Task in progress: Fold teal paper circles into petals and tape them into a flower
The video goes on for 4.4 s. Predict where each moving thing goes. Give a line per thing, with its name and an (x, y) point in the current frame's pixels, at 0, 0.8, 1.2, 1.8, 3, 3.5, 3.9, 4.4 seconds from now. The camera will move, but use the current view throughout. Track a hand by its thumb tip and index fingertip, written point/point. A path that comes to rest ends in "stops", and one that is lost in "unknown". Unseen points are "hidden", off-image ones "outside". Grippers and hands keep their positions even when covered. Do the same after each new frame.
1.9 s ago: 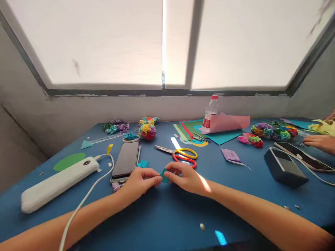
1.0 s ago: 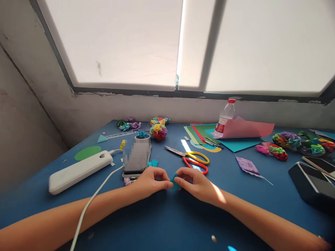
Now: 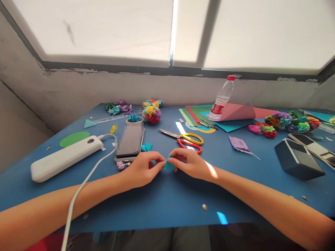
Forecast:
folded teal paper petal: (169, 165) (171, 166) (169, 165) (167, 176) (171, 179) (169, 175) (169, 170) (167, 170)
left hand: (167, 163)/(165, 169) (169, 167)/(160, 176) (171, 169)/(160, 180) (171, 166)/(158, 177) (170, 172)/(162, 178) (169, 164)/(160, 173) (167, 161)/(162, 170) (165, 160)/(163, 167)
right hand: (168, 160)/(169, 163) (167, 162)/(170, 165) (167, 168)/(179, 174) (167, 170)/(185, 176) (167, 169)/(181, 175) (169, 166)/(171, 172) (168, 163)/(166, 169) (168, 166)/(165, 169)

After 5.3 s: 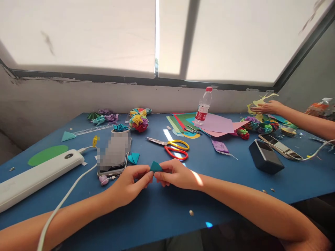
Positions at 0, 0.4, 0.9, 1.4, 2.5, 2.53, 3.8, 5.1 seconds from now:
folded teal paper petal: (155, 167) (147, 163) (147, 162) (145, 161) (145, 161) (145, 161) (145, 161) hidden
teal paper circle: (189, 134) (189, 134) hidden hidden (185, 136) (185, 136) hidden (156, 160)
left hand: (155, 173)/(149, 185) (143, 167)/(141, 176) (145, 166)/(145, 163) (151, 182)/(159, 175) (151, 182)/(158, 177) (151, 182)/(158, 177) (149, 181)/(157, 177) (154, 166)/(149, 174)
right hand: (154, 175)/(157, 182) (162, 156)/(159, 158) (184, 136)/(186, 130) (185, 136)/(186, 131) (183, 136)/(186, 132) (184, 136)/(186, 133) (187, 137)/(184, 136) (163, 152)/(161, 151)

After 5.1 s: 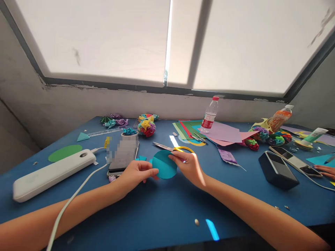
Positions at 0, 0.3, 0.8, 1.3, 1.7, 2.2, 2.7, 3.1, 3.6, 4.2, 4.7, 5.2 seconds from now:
teal paper circle: (164, 165) (163, 166) (162, 167) (162, 168) (162, 175) (158, 175) (148, 189) (151, 181) (158, 172) (157, 171) (155, 175) (151, 170)
teal paper circle: (165, 164) (164, 164) (163, 165) (163, 165) (171, 157) (169, 162) (161, 180) (162, 177) (158, 171) (157, 171) (155, 175) (152, 169)
left hand: (161, 170)/(156, 178) (160, 171)/(152, 177) (159, 168)/(156, 176) (161, 172)/(159, 177) (162, 166)/(152, 179) (158, 167)/(159, 163) (156, 168)/(154, 174) (154, 161)/(157, 172) (157, 164)/(156, 166) (159, 168)/(159, 169) (157, 168)/(156, 173) (154, 163)/(150, 169)
right hand: (170, 157)/(167, 157) (170, 157)/(169, 155) (170, 157)/(171, 160) (170, 156)/(168, 158) (176, 149)/(173, 151) (174, 150)/(171, 168) (166, 195)/(157, 165) (162, 194)/(158, 171) (169, 168)/(165, 159) (165, 167)/(168, 179) unknown

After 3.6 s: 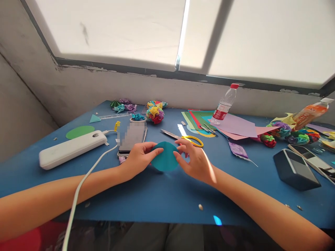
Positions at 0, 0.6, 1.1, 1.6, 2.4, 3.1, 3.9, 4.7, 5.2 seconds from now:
teal paper circle: (165, 157) (164, 156) (162, 160) (159, 154) (149, 145) (153, 151) (153, 150) (151, 149) (160, 165)
teal paper circle: (166, 156) (165, 156) (163, 159) (159, 154) (150, 144) (153, 150) (154, 149) (151, 148) (160, 165)
red and yellow scissors: (184, 139) (184, 139) (185, 140) (185, 140) (175, 153) (176, 154) (180, 156) (179, 155) (178, 146)
left hand: (165, 150)/(164, 152) (167, 153)/(167, 154) (165, 153)/(164, 158) (162, 148)/(157, 153) (153, 140)/(152, 143) (156, 145)/(155, 147) (159, 145)/(159, 145) (159, 143)/(156, 144) (168, 159)/(161, 166)
right hand: (177, 154)/(174, 145) (173, 153)/(175, 164) unknown

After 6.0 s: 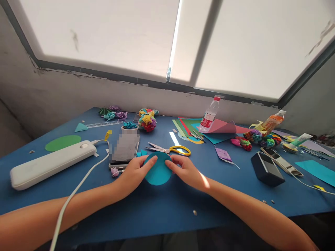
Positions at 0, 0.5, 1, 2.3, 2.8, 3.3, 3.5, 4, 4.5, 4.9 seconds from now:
teal paper circle: (158, 169) (162, 162) (164, 162) (162, 170) stops
teal paper circle: (158, 168) (165, 162) (167, 160) (187, 138) (185, 140) stops
left hand: (159, 160)/(157, 169) (162, 160)/(155, 166) (163, 163)/(147, 170) (163, 167)/(153, 176) (163, 167)/(151, 177) (163, 168)/(152, 177) stops
right hand: (166, 162)/(171, 170) (171, 154)/(177, 164) (172, 153)/(175, 164) (190, 142)/(192, 146) (189, 143)/(191, 145) (188, 144)/(187, 139) (190, 143)/(186, 140) (191, 142)/(187, 141) stops

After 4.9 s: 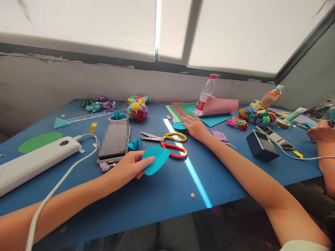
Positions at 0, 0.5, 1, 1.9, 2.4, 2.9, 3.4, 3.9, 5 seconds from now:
teal paper circle: (155, 160) (153, 158) (157, 160) (157, 162) (156, 166) (156, 167) (154, 163) stops
teal paper circle: (180, 126) (182, 124) (188, 125) (188, 125) (188, 124) (186, 123) (187, 122) (187, 122) hidden
red and yellow scissors: (167, 142) (167, 142) (167, 142) (167, 142) (167, 142) (167, 142) (164, 140) (167, 142) (179, 130)
left hand: (158, 158)/(147, 168) (158, 157)/(147, 168) (159, 158)/(148, 167) (161, 161)/(152, 168) (161, 162)/(154, 172) (160, 162)/(155, 171) (150, 161)/(152, 150) (152, 170)/(160, 169) (150, 173)/(160, 168)
right hand: (187, 126)/(182, 125) (190, 126)/(186, 126) (192, 126)/(192, 126) (185, 125)/(185, 125) (185, 129)/(190, 126) (187, 126)/(189, 128) (165, 143)/(167, 137) (169, 147)/(170, 138) (179, 131)/(185, 131)

